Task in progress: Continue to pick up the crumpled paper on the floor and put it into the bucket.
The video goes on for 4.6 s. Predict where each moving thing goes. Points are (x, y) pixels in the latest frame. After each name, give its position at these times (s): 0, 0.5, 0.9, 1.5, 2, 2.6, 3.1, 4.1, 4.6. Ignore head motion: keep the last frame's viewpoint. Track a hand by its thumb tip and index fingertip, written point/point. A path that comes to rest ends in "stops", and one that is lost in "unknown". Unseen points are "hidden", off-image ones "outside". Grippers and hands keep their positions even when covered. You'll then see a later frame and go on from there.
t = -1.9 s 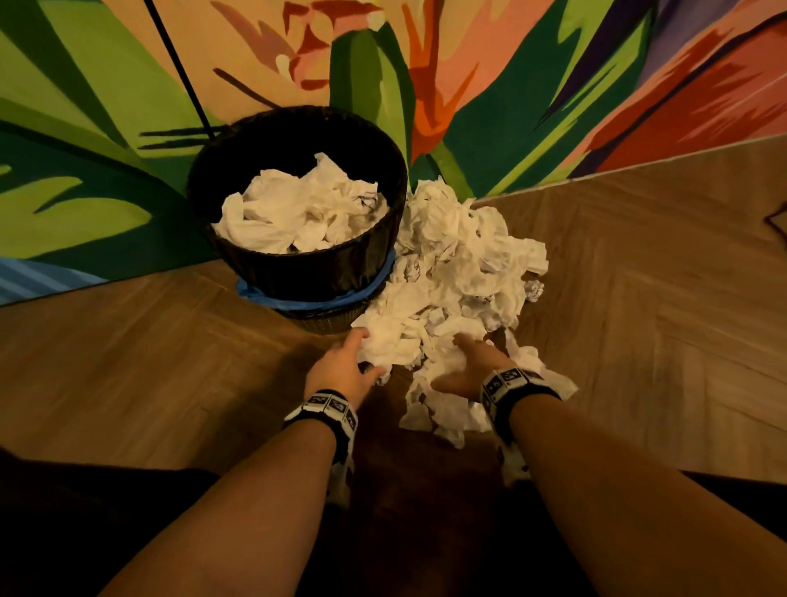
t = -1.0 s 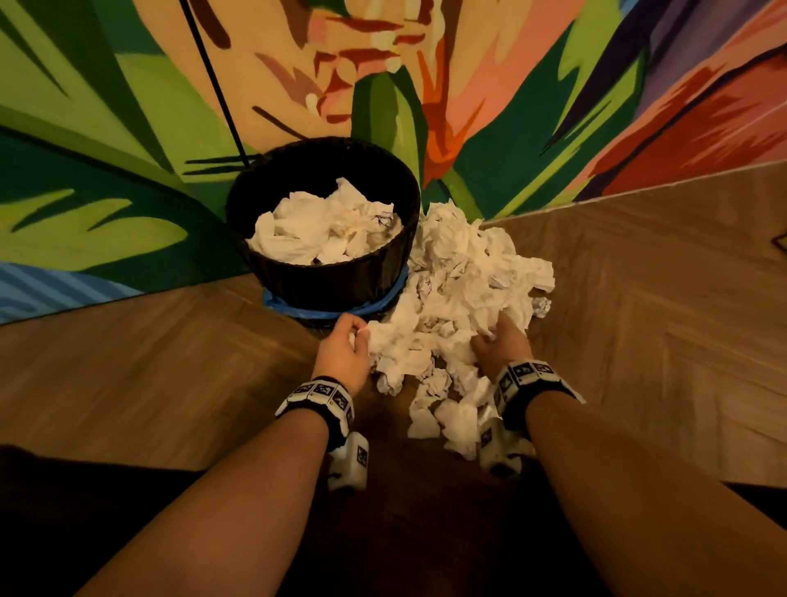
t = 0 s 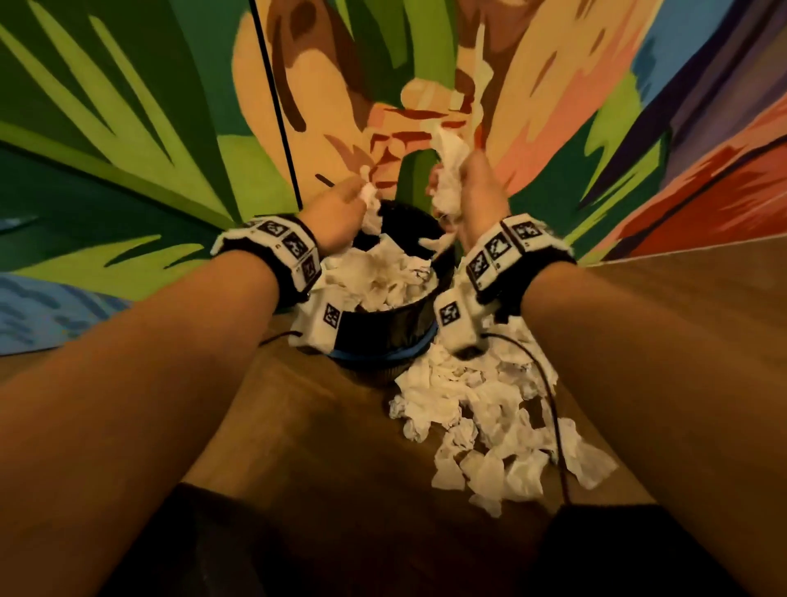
small wad of white paper: (370, 207) (349, 270) hidden hidden hidden hidden hidden hidden hidden
handful of crumpled white paper: (448, 176) (403, 277) hidden hidden hidden hidden hidden hidden hidden
bunch of white paper scraps: (448, 471) (448, 471) (448, 471) (448, 471) (448, 471) (451, 474) (428, 459) (415, 396) (449, 367)
handful of crumpled white paper: (487, 480) (487, 480) (487, 480) (487, 480) (487, 480) (487, 480) (487, 480) (475, 450) (512, 371)
left hand: (359, 192)/(366, 183) (362, 301)/(346, 305) (378, 298)/(364, 283) (358, 256)/(341, 280) (458, 241)/(452, 264) (431, 503)/(450, 456) (428, 474)/(429, 461) (423, 393)/(412, 403) (465, 372)/(458, 353)
right hand: (447, 158)/(438, 179) (392, 285)/(396, 285) (387, 295)/(409, 315) (402, 275)/(404, 303) (509, 258)/(489, 285) (501, 472)/(490, 452) (520, 395)/(523, 387) (475, 454)/(482, 452) (482, 363)/(491, 366)

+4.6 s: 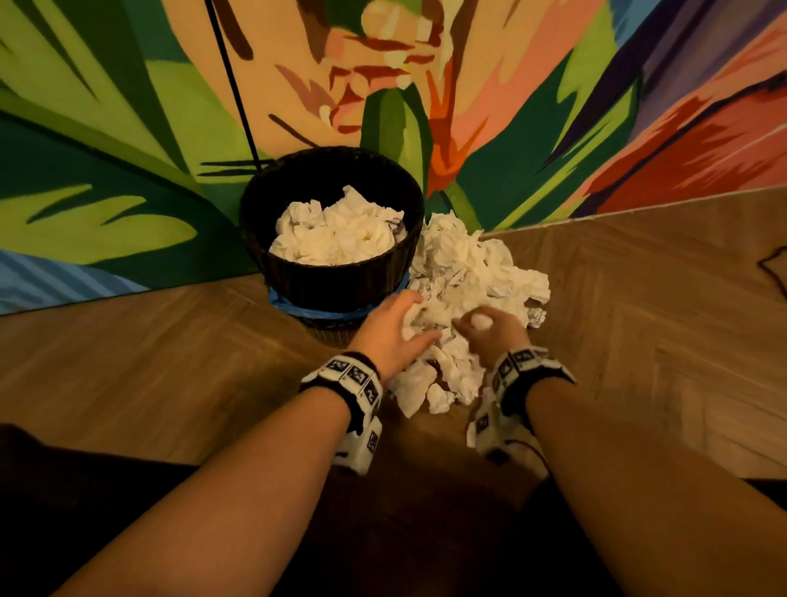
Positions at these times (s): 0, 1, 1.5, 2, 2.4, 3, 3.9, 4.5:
bunch of white paper scraps: (418, 320) (314, 227) hidden hidden hidden hidden hidden hidden
handful of crumpled white paper: (481, 322) (368, 226) hidden hidden hidden hidden hidden hidden
crumpled white tissue wad: (412, 386) (412, 386) (412, 386) (412, 386) (412, 386) (412, 386) (394, 366) (424, 375)
small crumpled paper wad: (439, 399) (439, 399) (439, 399) (439, 399) (439, 399) (439, 399) (451, 381) (451, 409)
left hand: (434, 325)/(427, 307) (320, 243)/(320, 232) (338, 240)/(317, 254) (339, 243)/(321, 254) (310, 198)/(308, 202) (457, 304)/(461, 312) (389, 362)/(397, 357) (428, 388)/(434, 337)
right hand: (451, 317)/(461, 320) (361, 231)/(362, 235) (354, 240)/(356, 221) (357, 240)/(373, 256) (382, 205)/(371, 179) (482, 328)/(472, 322) (450, 394)/(451, 385) (445, 416)/(441, 411)

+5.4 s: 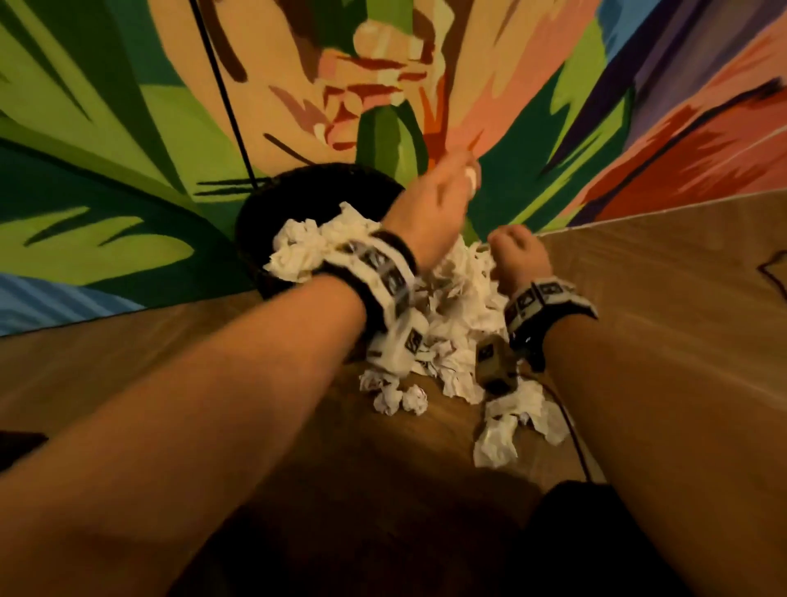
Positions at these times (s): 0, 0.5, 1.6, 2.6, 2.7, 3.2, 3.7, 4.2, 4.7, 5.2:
crumpled white tissue wad: (470, 181) (323, 222) hidden hidden hidden hidden hidden hidden hidden hidden
small crumpled paper wad: (413, 309) (382, 216) hidden hidden hidden hidden hidden hidden hidden hidden
crumpled white paper balls: (401, 399) (401, 399) (401, 399) (405, 399) (397, 405) (368, 383) (363, 418) (421, 364) (361, 274) (305, 191)
crumpled white paper sheet: (496, 442) (496, 442) (496, 442) (496, 442) (496, 442) (496, 442) (463, 453) (461, 379) (425, 134) (349, 187)
left hand: (462, 174)/(470, 184) (331, 228)/(324, 217) (325, 253)/(306, 276) (376, 420)/(396, 387) (373, 433)/(396, 395) (378, 401)/(380, 373) (376, 427)/(352, 399) (446, 371)/(440, 371) (326, 84)/(336, 99) (301, 193)/(299, 136)
right hand: (493, 240)/(484, 241) (388, 239)/(372, 198) (363, 253)/(352, 232) (418, 416)/(409, 379) (407, 426)/(404, 392) (428, 422)/(422, 406) (466, 454)/(476, 425) (448, 369)/(459, 363) (433, 154)/(444, 125) (373, 192)/(356, 167)

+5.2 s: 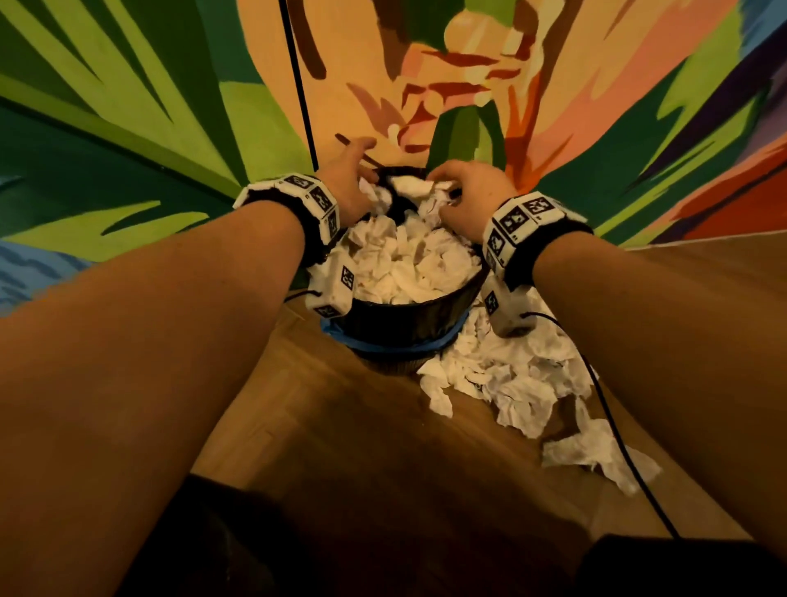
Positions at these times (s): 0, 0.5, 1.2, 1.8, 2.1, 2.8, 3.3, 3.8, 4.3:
crumpled white paper balls: (374, 197) (358, 224) hidden hidden hidden hidden hidden hidden hidden
bunch of white tissue pieces: (435, 386) (435, 386) (442, 402) (447, 414) (449, 425) (539, 397) (528, 394) (495, 394) (594, 304)
twisted white paper sheet: (600, 450) (600, 450) (600, 450) (581, 434) (583, 446) (583, 434) (593, 450) (542, 455) (608, 349)
left hand: (370, 200)/(373, 138) (367, 179)/(357, 195) (504, 374)/(499, 377) (450, 435)/(452, 414) (444, 417)/(443, 409) (529, 399)/(539, 361) (526, 380)/(517, 374) (511, 404)/(496, 383) (586, 313)/(600, 305)
right hand: (448, 203)/(432, 174) (454, 188)/(439, 189) (571, 414)/(567, 396) (520, 465)/(514, 450) (501, 452)/(498, 450) (549, 446)/(557, 416) (587, 430)/(588, 435) (511, 461)/(516, 446) (579, 345)/(577, 341)

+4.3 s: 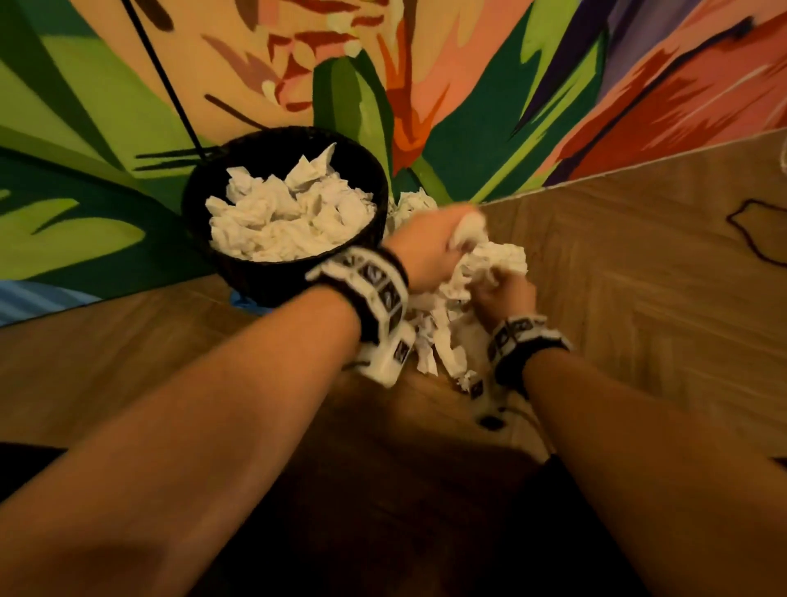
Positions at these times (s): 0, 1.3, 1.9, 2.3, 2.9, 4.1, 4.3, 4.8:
bunch of white tissue pieces: (469, 231) (267, 210) hidden hidden hidden hidden hidden hidden
twisted white paper sheet: (482, 268) (301, 208) hidden hidden hidden hidden hidden hidden
twisted white paper strip: hidden hidden hidden hidden hidden (400, 342) (413, 347) (423, 362)
small crumpled paper bunch: hidden (467, 381) (467, 381) (467, 381) (467, 381) (448, 366) (458, 359) (463, 376)
left hand: (465, 242)/(477, 234) (270, 212)/(244, 225) (263, 219)/(269, 234) (279, 140)/(310, 149) (429, 333)/(440, 334) (389, 373)/(393, 367) (398, 388)/(404, 372) (409, 370)/(407, 365)
right hand: (476, 278)/(477, 276) (317, 215)/(356, 237) (334, 214)/(343, 236) (381, 155)/(361, 163) (476, 338)/(469, 338) (438, 376)/(443, 374) (460, 372)/(458, 363) (451, 363)/(456, 360)

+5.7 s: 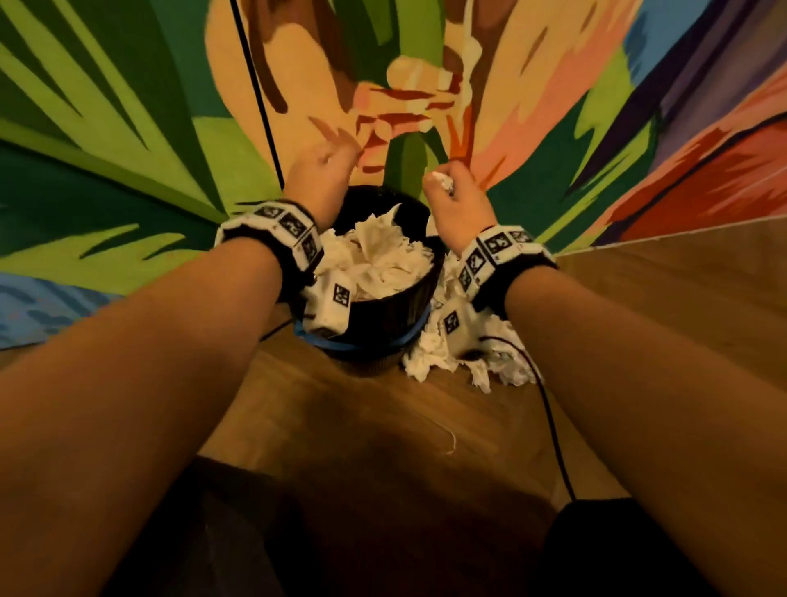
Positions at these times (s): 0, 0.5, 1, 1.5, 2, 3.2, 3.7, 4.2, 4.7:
twisted white paper strip: (441, 248) (357, 251) hidden hidden hidden hidden hidden hidden hidden
small crumpled paper bunch: (441, 183) (407, 249) hidden hidden hidden hidden hidden hidden hidden
long crumpled white tissue: (424, 357) (424, 357) (424, 357) (424, 357) hidden (436, 387) (439, 387) (443, 393) (434, 394)
small white paper scrap: hidden hidden hidden hidden hidden (489, 376) (483, 366) (483, 400) (475, 417)
left hand: (352, 151)/(345, 174) (354, 256)/(353, 248) (372, 274)/(347, 289) (388, 255)/(378, 262) (505, 312)/(504, 314) (423, 386)/(418, 385) (437, 388)/(427, 391) (442, 413)/(441, 394) (434, 406)/(430, 401)
right hand: (428, 174)/(429, 180) (393, 254)/(399, 237) (394, 273)/(404, 294) (437, 244)/(433, 226) (468, 399)/(466, 390) (490, 376)/(482, 372) (480, 355)/(474, 360) (483, 386)/(476, 398) (464, 420)/(479, 415)

